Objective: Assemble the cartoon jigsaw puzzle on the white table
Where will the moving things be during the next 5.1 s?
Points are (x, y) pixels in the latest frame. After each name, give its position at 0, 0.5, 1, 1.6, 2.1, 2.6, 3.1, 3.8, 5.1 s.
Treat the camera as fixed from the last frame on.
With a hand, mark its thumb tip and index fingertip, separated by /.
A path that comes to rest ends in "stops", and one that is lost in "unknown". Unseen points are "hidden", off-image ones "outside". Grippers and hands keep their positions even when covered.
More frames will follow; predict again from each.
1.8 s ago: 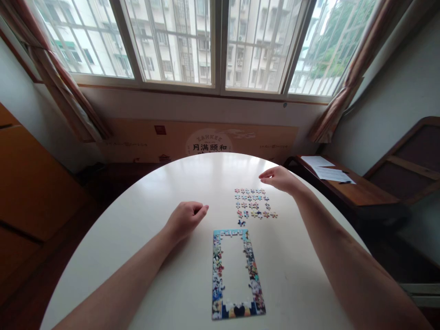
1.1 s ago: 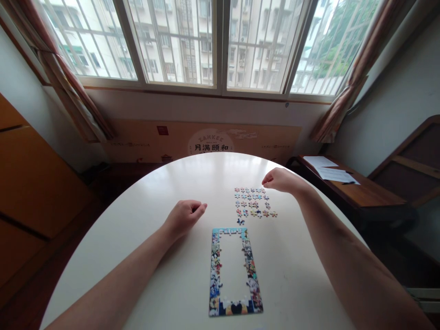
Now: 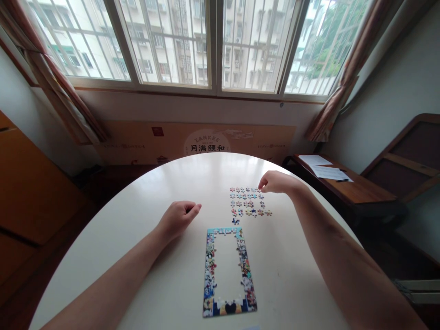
right hand: (264, 191)/(260, 191) (250, 179)/(246, 181) (258, 186)/(255, 186) (256, 184)/(252, 184) (256, 189)/(255, 189) (259, 190)/(258, 189) (261, 190)/(258, 188) (261, 190)/(259, 189) (261, 187)/(257, 186)

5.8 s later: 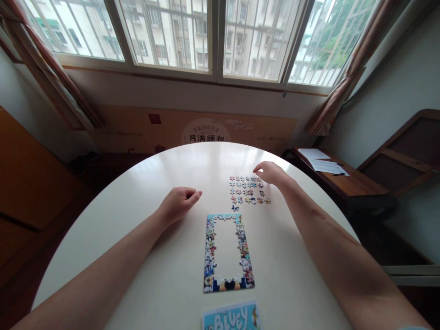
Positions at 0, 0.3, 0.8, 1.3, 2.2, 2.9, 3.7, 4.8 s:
light blue jigsaw piece: (243, 179) (243, 179) (243, 179) (242, 178) (242, 171) (227, 225) (228, 224) (227, 227)
left hand: (201, 194)/(186, 202) (201, 193)/(186, 202) (201, 194)/(186, 202) (201, 193)/(186, 202) (201, 194)/(186, 203) (226, 224)/(220, 231) (228, 226)/(222, 234) (232, 237)/(232, 238)
right hand: (257, 174)/(253, 174) (252, 173)/(247, 173) (248, 173)/(244, 174) (244, 179)/(241, 177) (243, 170)/(242, 170) (229, 233)/(222, 211) (232, 231)/(236, 225) (234, 226)/(228, 215)

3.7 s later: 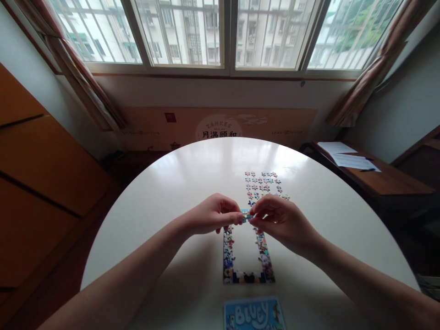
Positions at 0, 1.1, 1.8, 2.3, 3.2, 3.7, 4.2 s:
light blue jigsaw piece: (247, 216) (247, 219) (248, 215) (241, 214) (237, 217) (237, 219) (234, 222)
left hand: (245, 219)/(239, 227) (250, 230)/(250, 231) (244, 219)/(247, 214) (235, 215)/(239, 210) (229, 215)/(218, 215) (229, 217)/(217, 216) (227, 220)/(217, 217)
right hand: (250, 224)/(254, 218) (252, 220)/(245, 209) (254, 217)/(252, 214) (249, 217)/(244, 219) (243, 220)/(238, 222) (244, 221)/(239, 223) (240, 225)/(235, 228)

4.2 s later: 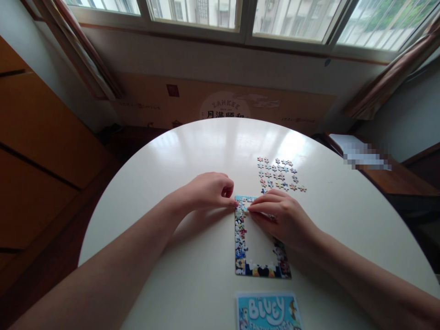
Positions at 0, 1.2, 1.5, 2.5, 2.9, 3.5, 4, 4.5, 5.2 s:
light blue jigsaw piece: (245, 210) (244, 210) (245, 210) (244, 206) (251, 201) (259, 202) (260, 205) (256, 203) (246, 211)
left hand: (237, 206)/(226, 203) (237, 207)/(225, 203) (237, 207)/(225, 203) (241, 208)/(226, 202) (241, 207)/(226, 202) (257, 203)/(249, 208) (258, 208)/(251, 209) (256, 206)/(249, 207) (239, 208)/(229, 205)
right hand: (252, 213)/(246, 215) (251, 214)/(245, 217) (254, 213)/(249, 216) (255, 210)/(250, 212) (261, 200)/(253, 202) (272, 206)/(263, 205) (273, 213)/(265, 211) (265, 212)/(260, 206) (253, 215)/(247, 215)

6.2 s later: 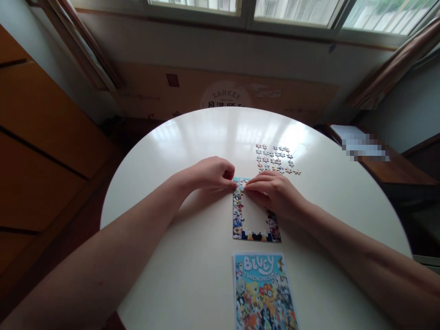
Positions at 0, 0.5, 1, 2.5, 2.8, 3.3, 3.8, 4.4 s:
left hand: (235, 188)/(227, 185) (235, 187)/(226, 185) (237, 187)/(226, 185) (214, 152)/(215, 158) (216, 153)/(216, 160) stops
right hand: (248, 191)/(242, 194) (249, 190)/(243, 192) (267, 181)/(253, 184) (308, 151)/(300, 144) (299, 142)/(292, 138) (279, 145)/(281, 141) unknown

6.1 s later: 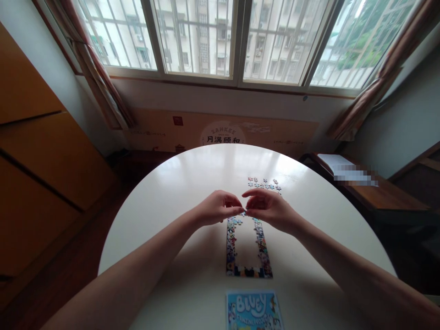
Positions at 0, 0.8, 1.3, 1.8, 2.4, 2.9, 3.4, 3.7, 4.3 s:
light blue jigsaw piece: (245, 211) (246, 209) (244, 219) stops
left hand: (243, 211)/(242, 214) (244, 212)/(241, 215) (237, 213)/(238, 212) (238, 221)/(240, 222) (238, 221)/(241, 223) (238, 221)/(240, 224) (227, 197)/(226, 200) (224, 208)/(225, 205) (226, 208)/(224, 206)
right hand: (245, 215)/(242, 200) (252, 215)/(249, 211) (250, 221)/(246, 224) (248, 224)/(244, 227) (249, 224)/(245, 228) (251, 221)/(247, 226) (258, 206)/(252, 209) (289, 174)/(284, 174) (297, 175)/(292, 172)

